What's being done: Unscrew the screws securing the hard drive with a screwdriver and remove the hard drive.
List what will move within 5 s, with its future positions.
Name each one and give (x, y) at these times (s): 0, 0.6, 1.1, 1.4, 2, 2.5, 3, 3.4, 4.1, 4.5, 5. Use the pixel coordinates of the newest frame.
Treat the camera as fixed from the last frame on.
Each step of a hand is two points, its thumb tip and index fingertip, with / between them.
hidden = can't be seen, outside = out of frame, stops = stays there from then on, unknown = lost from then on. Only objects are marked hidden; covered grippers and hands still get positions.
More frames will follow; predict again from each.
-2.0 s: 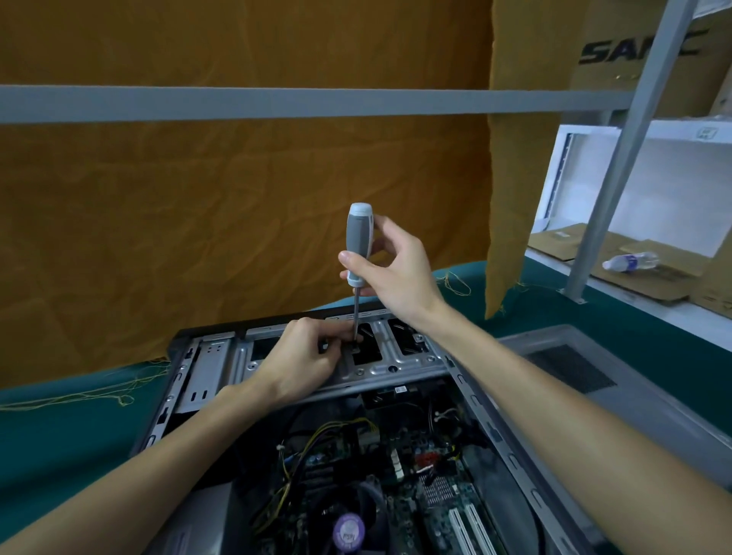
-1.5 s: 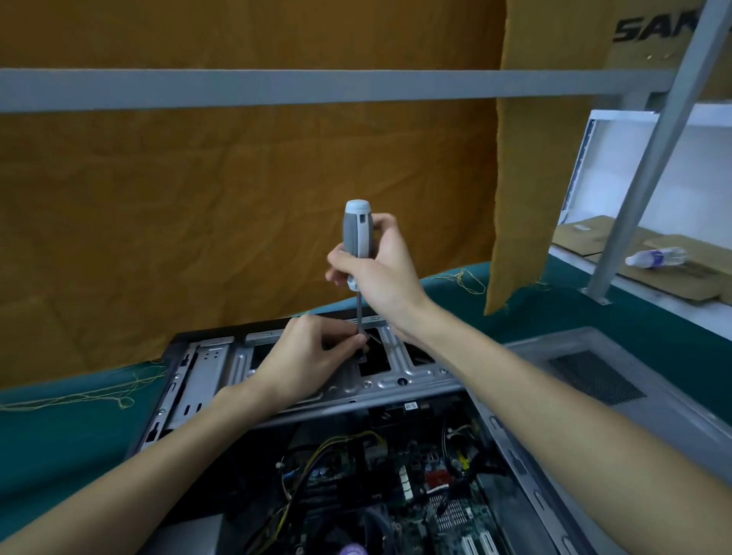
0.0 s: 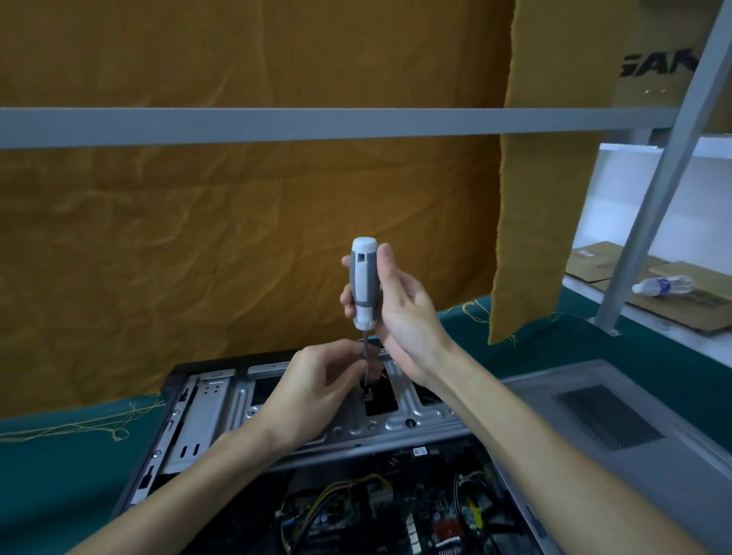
gray and white screwdriver: (365, 291) (366, 295) (363, 292) (366, 293) (366, 290) (360, 294) (356, 289) (364, 288) (356, 287) (415, 244) (467, 235)
left hand: (366, 362)/(382, 358) (373, 360)/(373, 364) (374, 361)/(373, 359) (377, 368)/(370, 367) (372, 382)/(373, 381) (373, 387)/(372, 388) (373, 389)/(363, 391) (373, 389)/(365, 391) (373, 385)/(362, 393) (366, 353)/(365, 347) (379, 349)/(374, 358)
right hand: (378, 246)/(340, 271) (374, 240)/(349, 264) (353, 251)/(354, 257) (346, 250)/(351, 258) (377, 237)/(339, 257) (343, 251)/(346, 266) (371, 241)/(327, 277) (371, 234)/(330, 275) (369, 234)/(325, 287) (385, 212)/(395, 243) (439, 203)/(439, 225)

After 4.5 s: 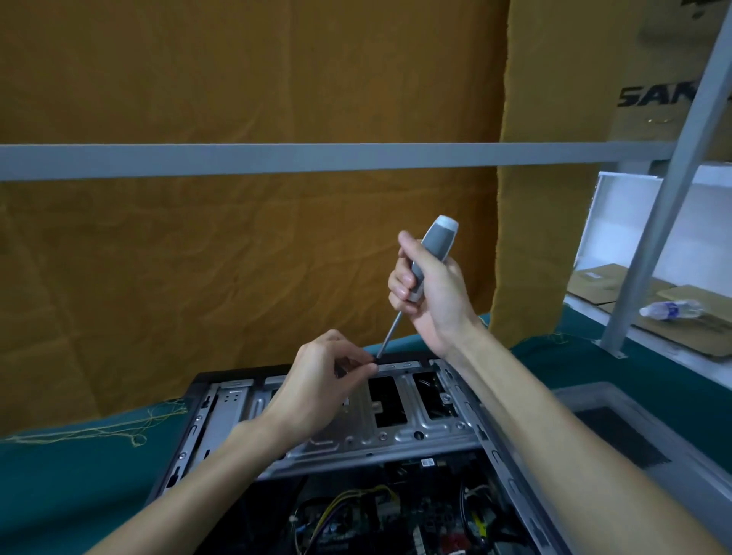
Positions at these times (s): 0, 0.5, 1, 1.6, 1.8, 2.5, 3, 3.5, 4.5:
gray and white screwdriver: (426, 267) (474, 259) (454, 333) (478, 323) (483, 364) (495, 376) (464, 288) (464, 301) (456, 301)
small metal screw: (376, 360) (386, 364) (412, 335) hidden hidden hidden hidden hidden hidden
left hand: (377, 368)/(377, 362) (390, 363)/(385, 372) (415, 333)/(425, 341) (417, 356)/(419, 357) (404, 375)/(410, 363) (398, 376)/(408, 362) (416, 365)/(442, 356) (414, 388)/(449, 373) (422, 401)/(452, 390)
right hand: (398, 237)/(407, 265) (448, 229)/(447, 249) (416, 334)/(426, 339) (455, 333)/(465, 343) (478, 376)/(481, 375) (484, 388)/(493, 387) (472, 242)/(441, 269) (474, 257)/(450, 287) (440, 259)/(439, 283)

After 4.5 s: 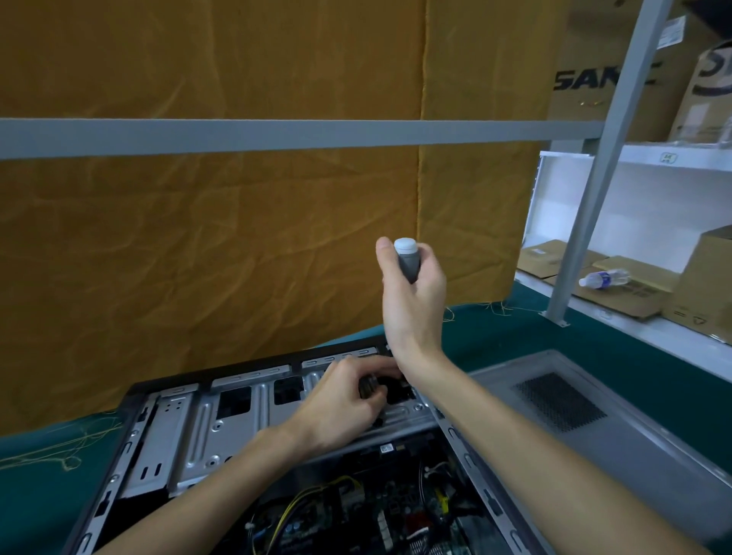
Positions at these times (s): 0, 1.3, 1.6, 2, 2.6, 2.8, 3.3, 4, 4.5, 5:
left hand: (379, 387)/(409, 373) (411, 354)/(411, 352) (409, 352)/(417, 353) (408, 353)/(418, 353) (408, 357)/(420, 350) (411, 357)/(416, 352) (412, 361)/(415, 354) (405, 379)/(406, 360) (407, 379)/(405, 355) (412, 377)/(406, 354)
right hand: (388, 241)/(389, 266) (395, 232)/(381, 251) (414, 227)/(387, 261) (424, 237)/(386, 263) (419, 244)/(384, 268) (405, 247)/(395, 260) (403, 246)/(381, 265) (416, 247)/(380, 279) (431, 241)/(377, 269) (418, 248)/(395, 280)

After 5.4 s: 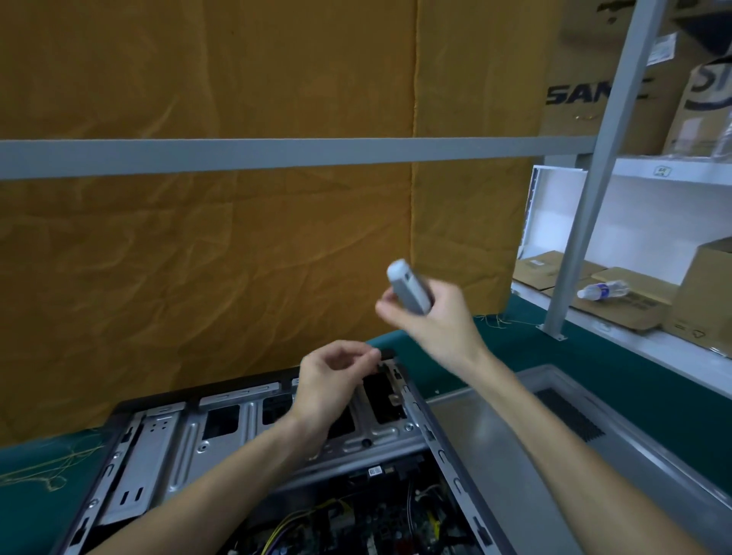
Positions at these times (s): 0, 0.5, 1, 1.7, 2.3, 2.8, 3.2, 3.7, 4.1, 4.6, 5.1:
gray and white screwdriver: (414, 294) (413, 348) (457, 375) (420, 306) (328, 332) (327, 337) (319, 337) (309, 340) (326, 338) (316, 342) (313, 335)
left hand: (378, 354)/(375, 355) (381, 348)/(394, 351) (376, 374)/(384, 358) (366, 377)/(385, 368) (332, 412)/(346, 424) (331, 416)/(345, 430) (327, 413)/(339, 428) (329, 414)/(345, 429) (345, 417)/(334, 430) (337, 416)/(342, 413) (336, 409)/(336, 412)
right hand: (377, 303)/(389, 308) (385, 351)/(399, 363) (455, 384)/(456, 385) (404, 261)/(390, 285) (323, 286)/(311, 293) (320, 291)/(312, 293) (312, 293)/(306, 299) (259, 294)/(292, 323) (297, 276)/(301, 299) (295, 297)/(297, 318) (302, 286)/(287, 302)

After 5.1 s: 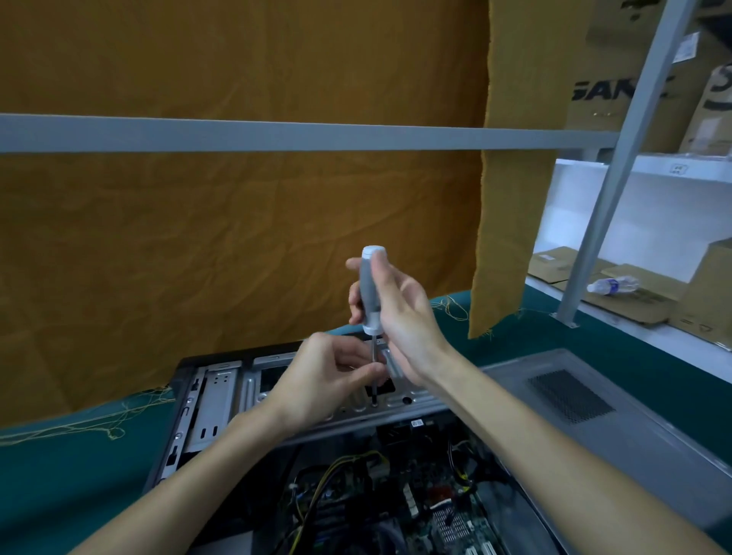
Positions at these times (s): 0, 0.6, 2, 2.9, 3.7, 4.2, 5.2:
gray and white screwdriver: (372, 298) (377, 298) (372, 300) (374, 296) (402, 300) (407, 329) (470, 341)
left hand: (384, 367)/(384, 369) (385, 378)/(392, 374) (382, 400)/(377, 400) (390, 400)/(370, 396) (365, 322)/(367, 341) (371, 319)/(385, 332) (374, 360)/(384, 341)
right hand: (369, 252)/(345, 270) (377, 255)/(351, 282) (384, 256)/(347, 283) (373, 248)/(359, 272) (371, 314)/(380, 314) (372, 328)/(381, 334) (458, 354)/(469, 353)

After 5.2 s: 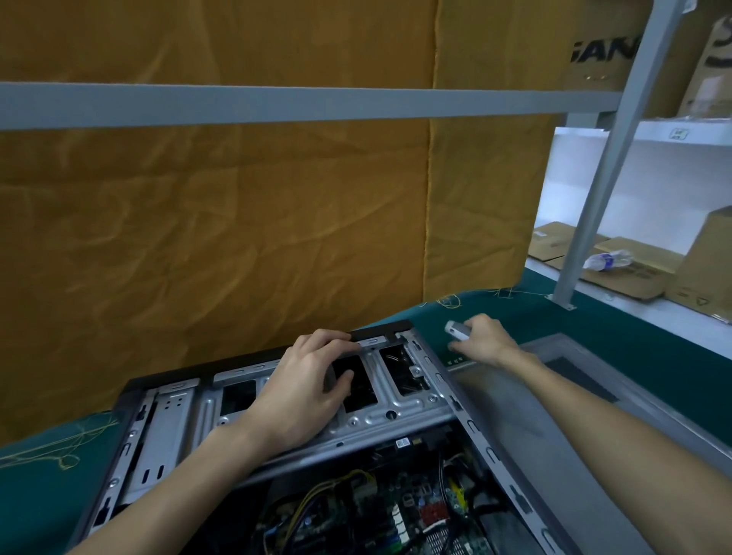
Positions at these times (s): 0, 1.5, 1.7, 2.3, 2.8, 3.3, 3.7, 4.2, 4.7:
gray and white screwdriver: (462, 333) (436, 290) (436, 293) (440, 287) (435, 286) (449, 285) (454, 288) (443, 287) (442, 289)
left hand: (353, 368)/(364, 344) (409, 390)/(438, 369) (431, 374)/(443, 368) (447, 356)/(459, 369) (442, 361)/(449, 381) (449, 369)/(452, 365) (449, 376)/(442, 371) (447, 383)/(433, 379) (439, 394)/(436, 392)
right hand: (450, 347)/(462, 347) (426, 231)/(418, 259) (389, 232)/(419, 272) (460, 228)/(413, 258) (452, 241)/(411, 265) (443, 250)/(438, 259) (436, 252)/(436, 262) (457, 251)/(417, 273) (466, 244)/(412, 265)

